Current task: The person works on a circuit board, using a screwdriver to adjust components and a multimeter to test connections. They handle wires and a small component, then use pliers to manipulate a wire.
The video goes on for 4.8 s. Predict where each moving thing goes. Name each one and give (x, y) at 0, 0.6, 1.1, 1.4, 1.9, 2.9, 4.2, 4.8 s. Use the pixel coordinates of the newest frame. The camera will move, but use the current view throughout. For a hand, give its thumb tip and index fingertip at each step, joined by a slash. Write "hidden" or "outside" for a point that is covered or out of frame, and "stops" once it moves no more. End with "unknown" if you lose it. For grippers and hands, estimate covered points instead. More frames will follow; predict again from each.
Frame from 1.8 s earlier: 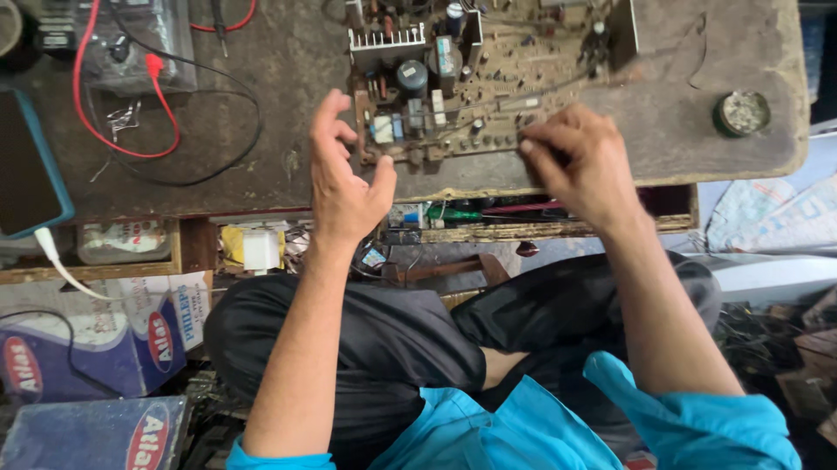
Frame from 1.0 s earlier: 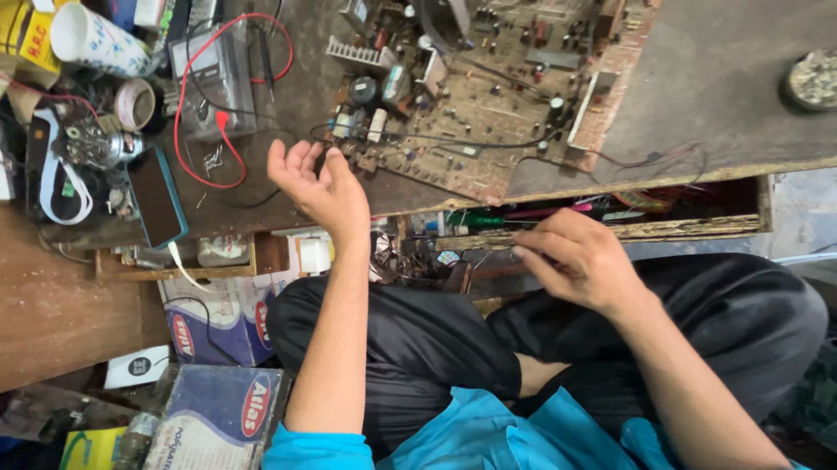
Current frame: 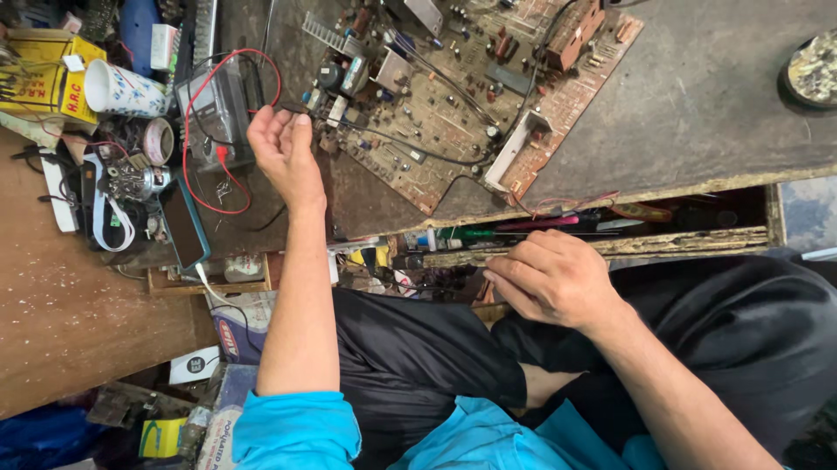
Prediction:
large brown circuit board: (464, 91) (458, 97) (461, 111) (471, 92) (464, 82) (460, 89) (464, 86) (465, 84)
red-handled screwdriver: hidden hidden hidden (682, 221) (670, 222) hidden (546, 201) (550, 195)
wooden tool drawer: (599, 227) (587, 242) (560, 260) stops
left hand: (301, 120)/(268, 107) (303, 121)/(269, 109) (309, 115)/(275, 105) (321, 111)/(282, 99) (325, 115)/(286, 100) (319, 100)/(291, 81) (439, 101)/(395, 56) (439, 93)/(395, 51)
right hand: (494, 276)/(492, 266) (475, 264)/(490, 260) (622, 279)/(636, 263) (730, 249)/(755, 247) (736, 235)/(747, 220) outside (585, 254)/(605, 218) (588, 250)/(608, 214)

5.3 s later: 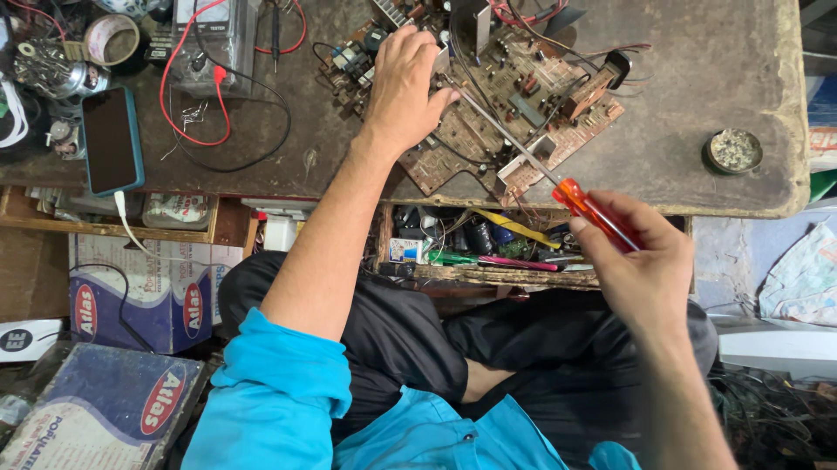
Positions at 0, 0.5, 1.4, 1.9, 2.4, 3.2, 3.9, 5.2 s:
red-handled screwdriver: (555, 181) (543, 175) (553, 168) (555, 173) (553, 170) (556, 169) (546, 172) (540, 171)
left hand: (455, 95)/(436, 47) (424, 75)/(435, 60) (422, 77)/(430, 61) (422, 76)/(428, 66) (422, 70)/(428, 30) (428, 78)/(444, 39) (425, 81)/(423, 55) (433, 79)/(429, 59)
right hand: (579, 224)/(592, 195) (572, 206)/(552, 220) (629, 205)/(628, 202) (614, 211)/(626, 208) (613, 210)/(621, 204) (612, 209)/(630, 200) (573, 216)/(600, 200) (562, 222)/(586, 192)

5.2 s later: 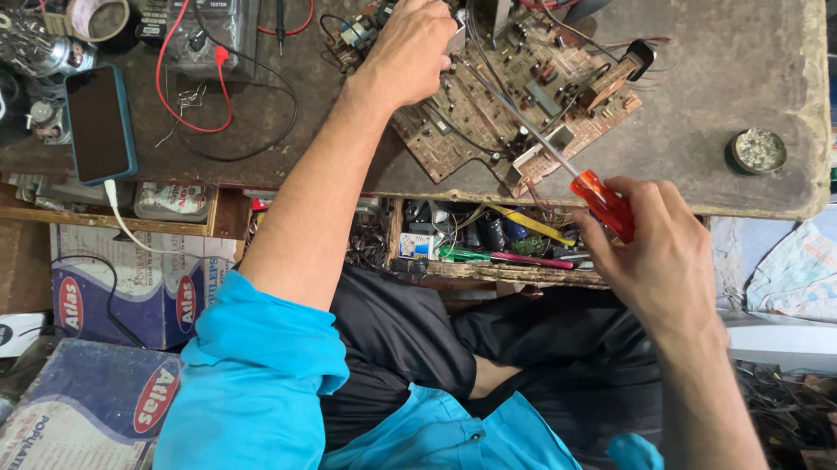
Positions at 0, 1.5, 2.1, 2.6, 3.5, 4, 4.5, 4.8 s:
right hand: (586, 217)/(613, 188) (599, 187)/(582, 198) (594, 195)/(581, 190) (609, 186)/(585, 205) (602, 194)/(604, 158) (595, 197)/(615, 162) (589, 205)/(611, 175) (597, 193)/(613, 177)

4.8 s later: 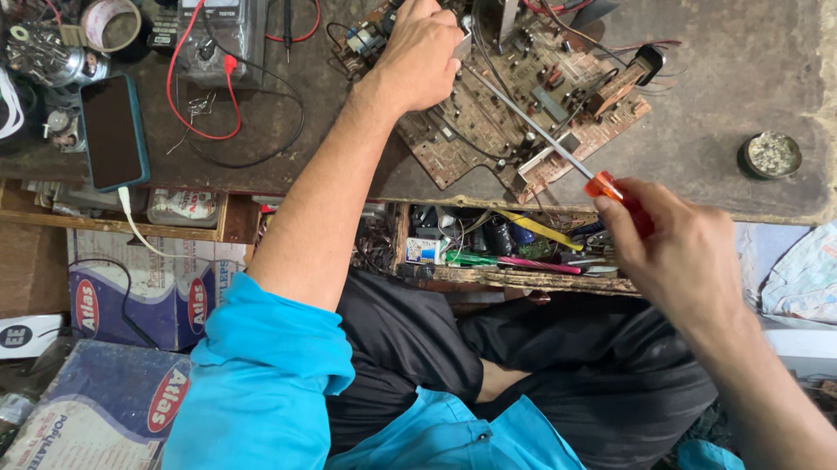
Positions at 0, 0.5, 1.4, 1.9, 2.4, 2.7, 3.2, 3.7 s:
red-handled screwdriver: (579, 166) (573, 167) (569, 169) (568, 165) (568, 157) (567, 151) (571, 158) (645, 289)
right hand: (606, 204)/(622, 188) (598, 212)/(624, 189) (596, 213)/(616, 189) (608, 203)/(611, 184) (606, 207)/(622, 167) (598, 208)/(623, 176) (608, 194)/(601, 201) (682, 306)/(681, 268)

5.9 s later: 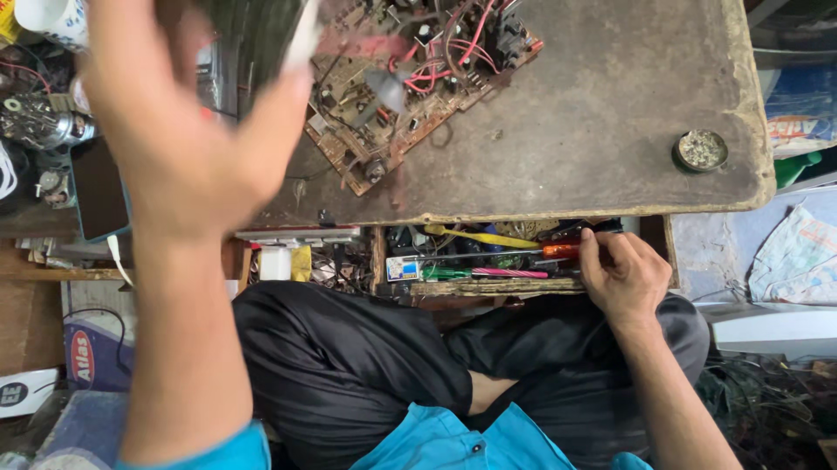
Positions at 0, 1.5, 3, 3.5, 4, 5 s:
small circuit board with white socket: (255, 46) (186, 55) (223, 136) (218, 29) hidden hidden
red wire with gray suction cap: (387, 86) (396, 69) (422, 62) (420, 38) (433, 39) (623, 18)
left hand: (283, 129)/(216, 42) (195, 100)/(207, 67) (209, 170)/(240, 126) (160, 15)/(205, 16) outside/(273, 2) outside/(142, 10)
right hand: (588, 229)/(593, 242) outside (463, 69)/(471, 66) (463, 59)/(463, 47) (476, 43)/(480, 42) (653, 38)/(647, 34)

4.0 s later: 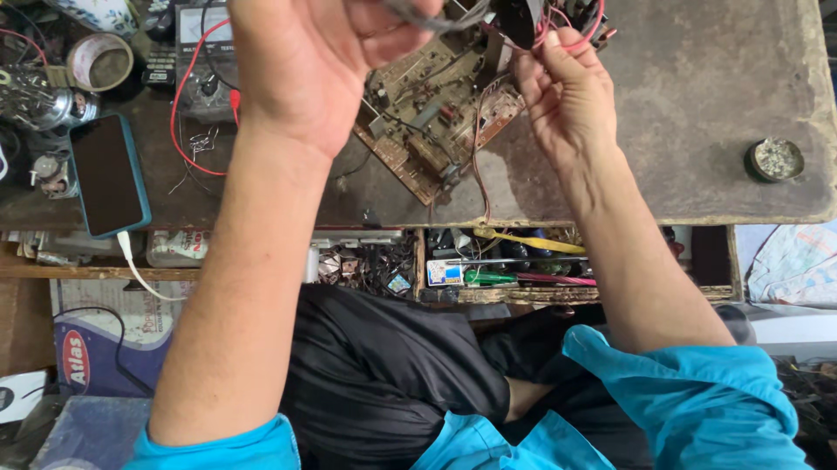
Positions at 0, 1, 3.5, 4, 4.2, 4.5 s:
red wire with gray suction cap: (526, 26) (724, 16) hidden hidden hidden outside
left hand: outside outside (377, 195)/(326, 157) (377, 202)/(311, 156) (378, 200)/(312, 151) (377, 181)/(333, 146)
right hand: (555, 33)/(558, 33) (737, 38)/(731, 34) unknown

